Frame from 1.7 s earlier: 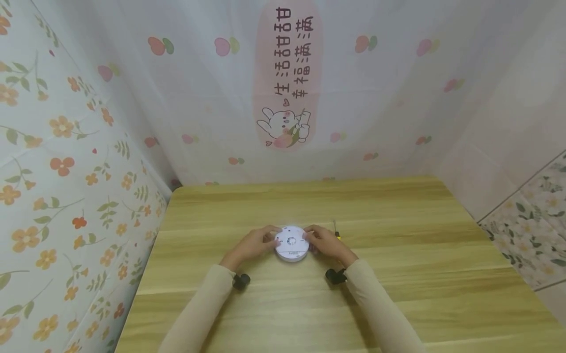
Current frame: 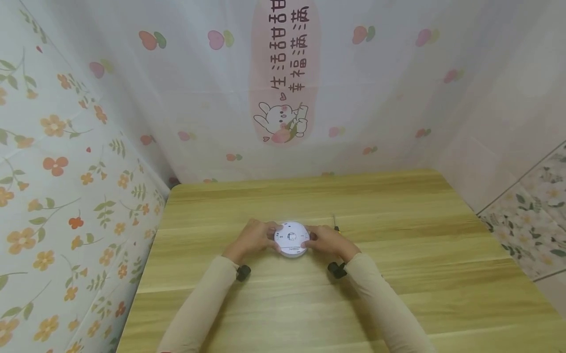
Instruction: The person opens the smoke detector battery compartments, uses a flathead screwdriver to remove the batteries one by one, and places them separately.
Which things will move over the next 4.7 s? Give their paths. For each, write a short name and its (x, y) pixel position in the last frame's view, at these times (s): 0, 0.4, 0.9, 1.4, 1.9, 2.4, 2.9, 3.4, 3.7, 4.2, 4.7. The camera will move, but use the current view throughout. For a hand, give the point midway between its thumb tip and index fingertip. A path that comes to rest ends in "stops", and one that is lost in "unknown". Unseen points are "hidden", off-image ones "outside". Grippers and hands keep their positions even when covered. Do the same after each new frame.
white battery cover plate: (292, 237) (292, 237) (291, 238) (289, 237) (288, 237) (290, 235) (302, 230) (322, 227) (339, 229) (353, 231) (357, 234)
right hand: (305, 237) (305, 237) (304, 230) (290, 238) (288, 239) (288, 236) (302, 232) (322, 228) (338, 230) (353, 232) (357, 235)

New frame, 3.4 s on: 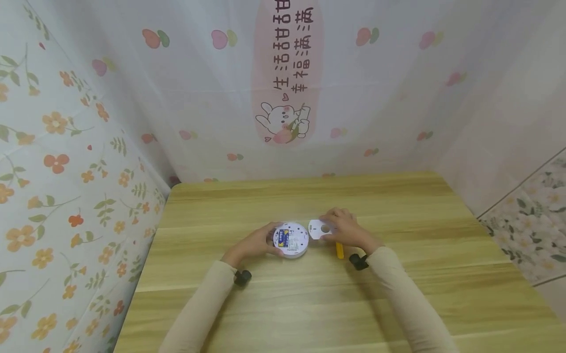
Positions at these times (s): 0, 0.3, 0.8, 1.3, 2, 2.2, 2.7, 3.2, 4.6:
white battery cover plate: (324, 228) (340, 231) (354, 233) (357, 236) (358, 239) (358, 238) (365, 237) stops
right hand: (323, 230) (339, 231) (353, 234) (357, 237) (358, 237) (359, 234) (350, 233) (340, 236) (335, 237)

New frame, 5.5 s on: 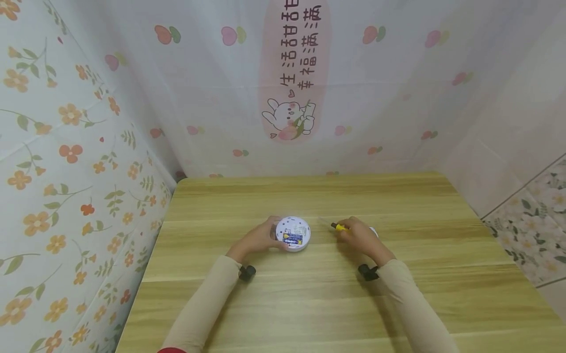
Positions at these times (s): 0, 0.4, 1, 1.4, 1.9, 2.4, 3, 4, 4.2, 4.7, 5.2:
yellow-handled flathead screwdriver: (338, 227) (332, 231) (328, 234) (326, 237) (324, 235) (322, 233) (324, 233) (327, 238) stops
right hand: (343, 230) (337, 232) (333, 235) (331, 238) (328, 237) (327, 234) (329, 234) (331, 239) stops

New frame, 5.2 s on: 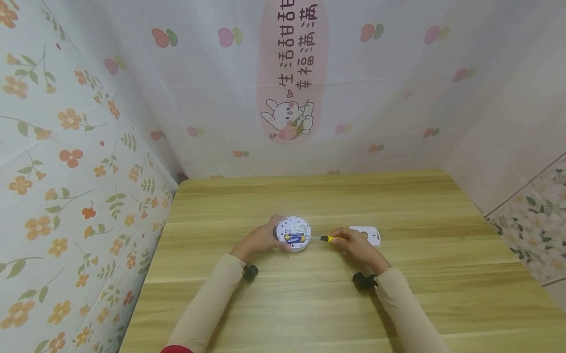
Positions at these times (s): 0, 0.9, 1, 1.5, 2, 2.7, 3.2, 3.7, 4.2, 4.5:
yellow-handled flathead screwdriver: (330, 239) (331, 238) (331, 237) (333, 238) (330, 239) (331, 237) (330, 237) (330, 233) (329, 228) (327, 224)
right hand: (335, 241) (335, 240) (335, 239) (337, 239) (335, 241) (336, 240) (335, 239) (335, 235) (333, 231) (332, 227)

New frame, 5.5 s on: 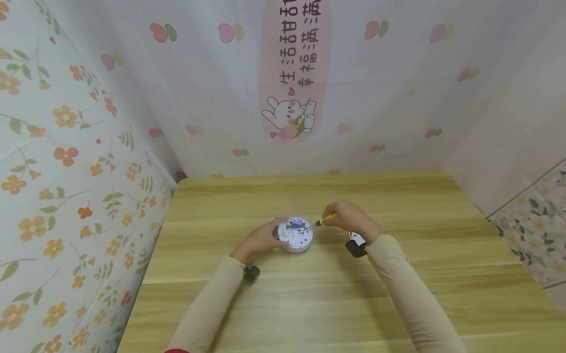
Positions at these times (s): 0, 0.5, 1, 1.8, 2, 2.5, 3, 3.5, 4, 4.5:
yellow-handled flathead screwdriver: (324, 221) (328, 227) (329, 229) (329, 232) (329, 232) (333, 230) (352, 239) (359, 248) stops
right hand: (327, 223) (332, 228) (334, 231) (332, 234) (332, 234) (338, 232) (357, 240) (364, 250) (365, 251) (365, 244)

